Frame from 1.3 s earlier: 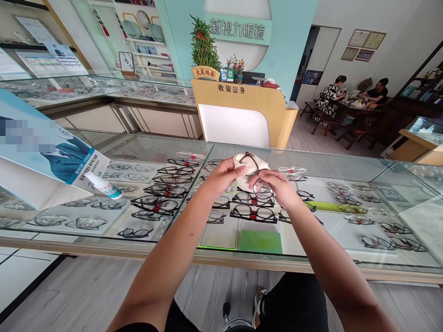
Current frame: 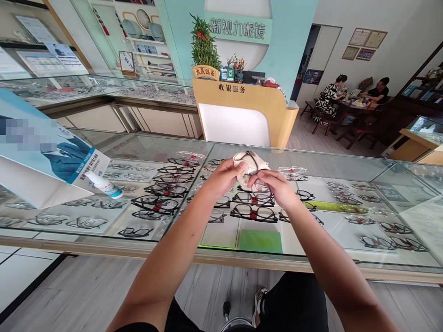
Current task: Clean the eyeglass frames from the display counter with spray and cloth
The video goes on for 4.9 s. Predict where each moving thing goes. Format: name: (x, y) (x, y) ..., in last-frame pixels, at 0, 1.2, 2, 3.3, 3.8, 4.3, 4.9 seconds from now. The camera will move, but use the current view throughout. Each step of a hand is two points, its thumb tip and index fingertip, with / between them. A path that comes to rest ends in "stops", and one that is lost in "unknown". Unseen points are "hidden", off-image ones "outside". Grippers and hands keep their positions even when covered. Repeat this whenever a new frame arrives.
dark round-rimmed eyeglasses: (255, 172) (265, 164) stops
cream cleaning cloth: (248, 167) (247, 170) (255, 186) (257, 184) (255, 182) (259, 186) (259, 186)
left hand: (247, 163)/(250, 167) (243, 155)/(246, 165) (259, 169)/(252, 183) (274, 185)/(265, 177) (267, 172)/(260, 178) (261, 171)/(258, 182) (273, 184)/(264, 181)
right hand: (255, 173)/(250, 187) (268, 162)/(259, 176) (263, 165)/(249, 171) (265, 163)/(252, 163) (262, 164)/(247, 165) (267, 161)/(254, 166) (267, 161)/(252, 166)

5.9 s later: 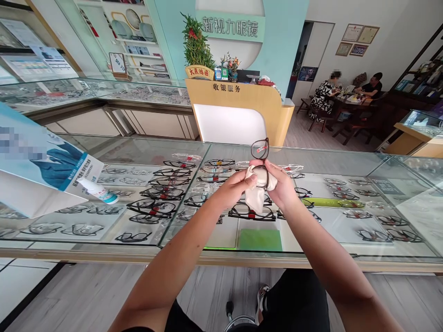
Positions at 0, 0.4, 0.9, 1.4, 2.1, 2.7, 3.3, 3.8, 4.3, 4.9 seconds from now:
dark round-rimmed eyeglasses: (261, 162) (260, 164) (274, 154) (270, 156) (260, 173) (265, 82) (265, 94) (271, 94) (273, 98) (272, 98)
cream cleaning cloth: (257, 186) (252, 181) (247, 175) (226, 167) (239, 177) (215, 107) (217, 117) (223, 120) (229, 124) (229, 125)
left hand: (260, 175)/(257, 182) (264, 174)/(257, 180) (243, 159)/(247, 165) (245, 162)/(230, 173) (258, 180)/(253, 155) (251, 107)/(216, 58) (250, 111)/(223, 63) (253, 113)/(231, 67) (255, 115)/(232, 68) (258, 116)/(231, 70)
right hand: (264, 159)/(251, 166) (259, 163)/(245, 167) (275, 154)/(263, 159) (273, 156)/(265, 171) (265, 172)/(266, 189) (274, 129)/(310, 66) (283, 113)/(309, 74) (287, 115)/(310, 70) (287, 115)/(304, 82) (290, 117)/(303, 86)

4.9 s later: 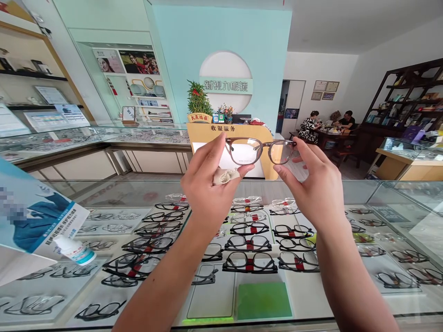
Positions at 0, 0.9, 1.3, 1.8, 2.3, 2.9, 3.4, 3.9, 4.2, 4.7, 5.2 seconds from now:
dark round-rimmed eyeglasses: (262, 150) (257, 147) (257, 147) (258, 146) (261, 148) (262, 149) (262, 150) (255, 146) (254, 146) (252, 145) (257, 148)
cream cleaning cloth: (225, 176) (216, 168) (216, 167) (217, 166) (220, 171) (221, 172) (223, 173) (217, 165) (218, 165) (218, 164) (222, 171)
left hand: (251, 165)/(226, 134) (242, 160)/(224, 131) (242, 160)/(225, 131) (241, 160)/(226, 133) (246, 161)/(227, 136) (250, 162)/(230, 137) (251, 164)/(230, 139) (241, 158)/(221, 130) (242, 159)/(222, 130) (240, 157)/(218, 132) (245, 161)/(219, 134)
right hand: (279, 163)/(287, 138) (278, 163)/(289, 130) (278, 164)/(291, 128) (278, 163)/(289, 124) (276, 164)/(288, 130) (275, 164)/(285, 135) (275, 165)/(283, 139) (276, 165)/(285, 130) (272, 168)/(287, 125) (268, 170)/(284, 124) (270, 166)/(287, 128)

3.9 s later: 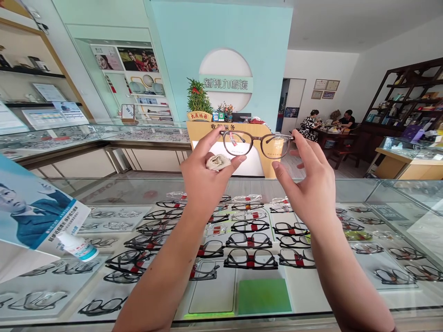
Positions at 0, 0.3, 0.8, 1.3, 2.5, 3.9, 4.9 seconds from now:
dark round-rimmed eyeglasses: (256, 144) (255, 144) (253, 143) (258, 145) (263, 150) (268, 162) (265, 153)
cream cleaning cloth: (218, 162) (220, 163) (219, 161) (224, 168) (224, 163) (235, 172) (243, 180)
left hand: (242, 156)/(223, 128) (244, 156)/(223, 128) (242, 154)/(219, 130) (246, 159)/(220, 132) (251, 159)/(231, 133) (261, 174)/(248, 141) (267, 165)/(257, 168)
right hand: (277, 163)/(286, 128) (273, 165)/(288, 123) (269, 167)/(286, 122) (271, 164)/(288, 126) (304, 145)/(292, 146) (275, 162)/(271, 167) (270, 159)/(263, 160)

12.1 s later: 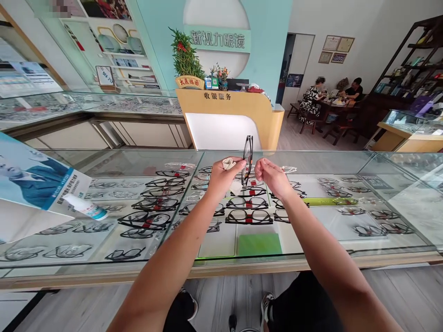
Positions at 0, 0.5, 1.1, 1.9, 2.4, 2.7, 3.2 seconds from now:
dark round-rimmed eyeglasses: (247, 160) (252, 163) (250, 164) (247, 161) (254, 161) (257, 161) (238, 148)
cream cleaning cloth: (229, 165) (234, 171) (233, 171) (231, 168) (236, 170) (237, 170) (222, 164)
left hand: (250, 161)/(242, 163) (252, 163)/(246, 166) (252, 164)/(247, 166) (248, 160)/(243, 163) (253, 166)/(246, 169) (254, 166)/(248, 169) (236, 153)/(232, 158)
right hand: (262, 159)/(260, 169) (263, 158)/(265, 175) (254, 167)/(253, 168) (257, 161)/(260, 167) (261, 160)/(275, 150) (259, 165)/(270, 148) (262, 165)/(263, 159)

